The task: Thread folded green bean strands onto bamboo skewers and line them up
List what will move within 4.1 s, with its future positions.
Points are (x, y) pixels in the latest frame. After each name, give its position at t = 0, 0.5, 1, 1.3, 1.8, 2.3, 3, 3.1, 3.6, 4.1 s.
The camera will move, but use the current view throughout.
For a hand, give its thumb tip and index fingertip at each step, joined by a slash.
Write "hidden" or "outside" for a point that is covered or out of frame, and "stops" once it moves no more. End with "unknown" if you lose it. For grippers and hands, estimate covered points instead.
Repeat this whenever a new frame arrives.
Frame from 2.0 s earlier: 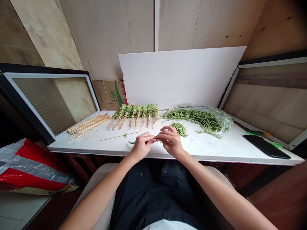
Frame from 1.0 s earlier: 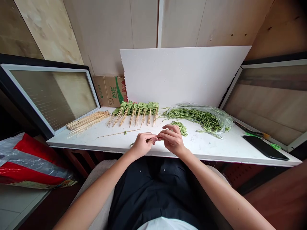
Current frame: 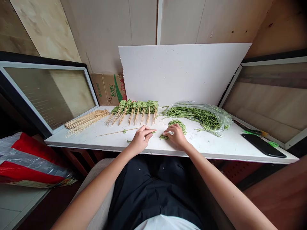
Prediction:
long green bean: (140, 138) (148, 136) (151, 136) (153, 137) (154, 138) (141, 135) (148, 135) (148, 135) (151, 136) (152, 137)
left hand: (153, 133)/(157, 131) (155, 136)/(155, 132) (155, 136)/(156, 138) (154, 137)/(155, 144) (156, 138)/(160, 142) (151, 134)/(156, 132) (152, 135)/(154, 129) (153, 136)/(154, 131) (153, 137)/(155, 139) (156, 136)/(153, 144)
right hand: (162, 132)/(164, 133) (157, 134)/(156, 132) (157, 136)/(152, 136) (160, 134)/(155, 137) (161, 129)/(160, 132) (166, 129)/(165, 129) (155, 137)/(153, 133) (156, 135)/(153, 134) (156, 137)/(152, 136) (157, 133)/(156, 139)

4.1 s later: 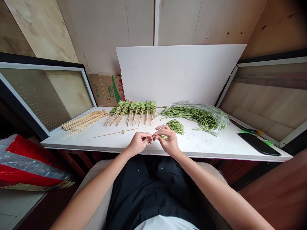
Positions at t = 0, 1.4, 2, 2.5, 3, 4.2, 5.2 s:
left hand: (154, 136)/(151, 144) (155, 136)/(156, 141) (154, 136)/(156, 135) (155, 137)/(153, 133) (153, 135)/(154, 133) (150, 130)/(149, 132) (149, 131)/(149, 132)
right hand: (155, 134)/(154, 139) (161, 128)/(160, 131) (164, 131)/(162, 132) (156, 134)/(153, 134) (157, 135)/(153, 133) (163, 130)/(164, 130) (153, 137)/(151, 134)

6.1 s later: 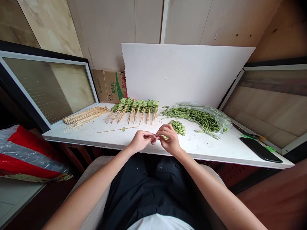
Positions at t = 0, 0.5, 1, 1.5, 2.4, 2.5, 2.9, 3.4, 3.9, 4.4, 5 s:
short green bean piece: hidden hidden hidden hidden hidden hidden hidden hidden hidden (153, 133) (159, 125)
left hand: (158, 136)/(157, 141) (152, 136)/(154, 142) (154, 137)/(150, 145) (154, 139)/(154, 145) (157, 135)/(155, 144) (157, 135)/(156, 144) (158, 138)/(155, 147) (159, 138)/(158, 146) (152, 130)/(151, 133) (152, 131)/(150, 131) (112, 130)/(113, 131)
right hand: (157, 134)/(155, 137) (154, 135)/(155, 137) (156, 137)/(153, 137) (159, 134)/(156, 138) (159, 137)/(153, 136) (159, 137)/(154, 136) (160, 137)/(158, 142) (161, 132)/(161, 136) (177, 127)/(175, 123) (152, 136)/(152, 133) (160, 129)/(159, 125)

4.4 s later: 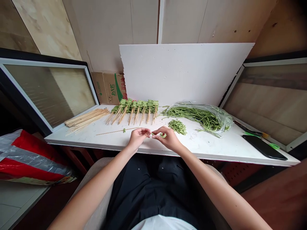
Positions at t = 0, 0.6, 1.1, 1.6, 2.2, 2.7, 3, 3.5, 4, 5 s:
bamboo skewer with bean pieces: (118, 131) (119, 131) (131, 119) (142, 122) (141, 122) (141, 122) (141, 123) (142, 123) (141, 124) (152, 123)
short green bean piece: (153, 134) (159, 125) (168, 121) (173, 121) (172, 121) (170, 121) (170, 121) (170, 120) (170, 120) (180, 111)
left hand: (152, 132)/(150, 131) (113, 132)/(114, 133) (119, 122)/(123, 121) (130, 122)/(133, 123) (127, 123)/(132, 123) (124, 125)/(132, 125) (124, 125)/(133, 125) (123, 124)/(133, 124) (123, 126)/(133, 125) (141, 128)/(141, 128)
right hand: (152, 136)/(152, 134) (160, 129)/(159, 125) (170, 121)/(166, 122) (173, 121)/(169, 121) (172, 121)/(169, 121) (171, 121)/(169, 122) (171, 121)/(170, 122) (171, 121)/(170, 122) (170, 123)/(169, 122) (181, 114)/(179, 113)

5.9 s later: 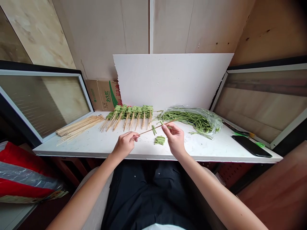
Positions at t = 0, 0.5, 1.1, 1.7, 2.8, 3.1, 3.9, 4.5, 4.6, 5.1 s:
bamboo skewer with bean pieces: (147, 131) (148, 133) (147, 132) (143, 131) (136, 130) (136, 129) (147, 129) (146, 129) stops
short green bean piece: (162, 123) (156, 130) (156, 129) hidden hidden hidden hidden hidden hidden hidden
short green bean piece: hidden hidden hidden hidden hidden (162, 133) (175, 119) (174, 120) (173, 120) (170, 123)
left hand: (133, 136)/(139, 138) (136, 138)/(140, 141) (138, 136)/(141, 138) (138, 136)/(140, 137) (134, 133)/(135, 133) (134, 133)/(134, 132) (135, 134)/(137, 134) (133, 134)/(136, 133) stops
right hand: (162, 126)/(162, 127) (157, 130)/(157, 132) (156, 131)/(157, 129) (158, 131)/(157, 129) (160, 142)/(158, 141) (160, 133)/(159, 132) (174, 121)/(171, 121) (174, 122)/(172, 123) (173, 122)/(171, 123) (170, 123)/(168, 124)

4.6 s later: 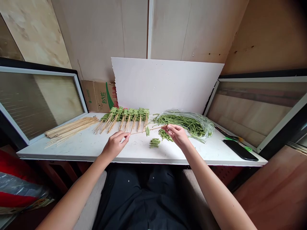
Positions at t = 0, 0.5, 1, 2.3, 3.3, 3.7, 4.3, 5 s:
short green bean piece: (168, 124) (165, 126) (162, 127) (155, 133) hidden hidden hidden hidden
short green bean piece: hidden hidden hidden hidden (157, 134) (165, 128) stops
left hand: (128, 136)/(131, 136) (127, 136)/(130, 135) (127, 138)/(131, 137) (134, 141)/(137, 142) (128, 135)/(131, 135) stops
right hand: (168, 126)/(167, 126) (165, 127)/(164, 128) (165, 127)/(164, 126) (155, 135)/(156, 135) (157, 135)/(157, 134) (167, 127)/(163, 127) stops

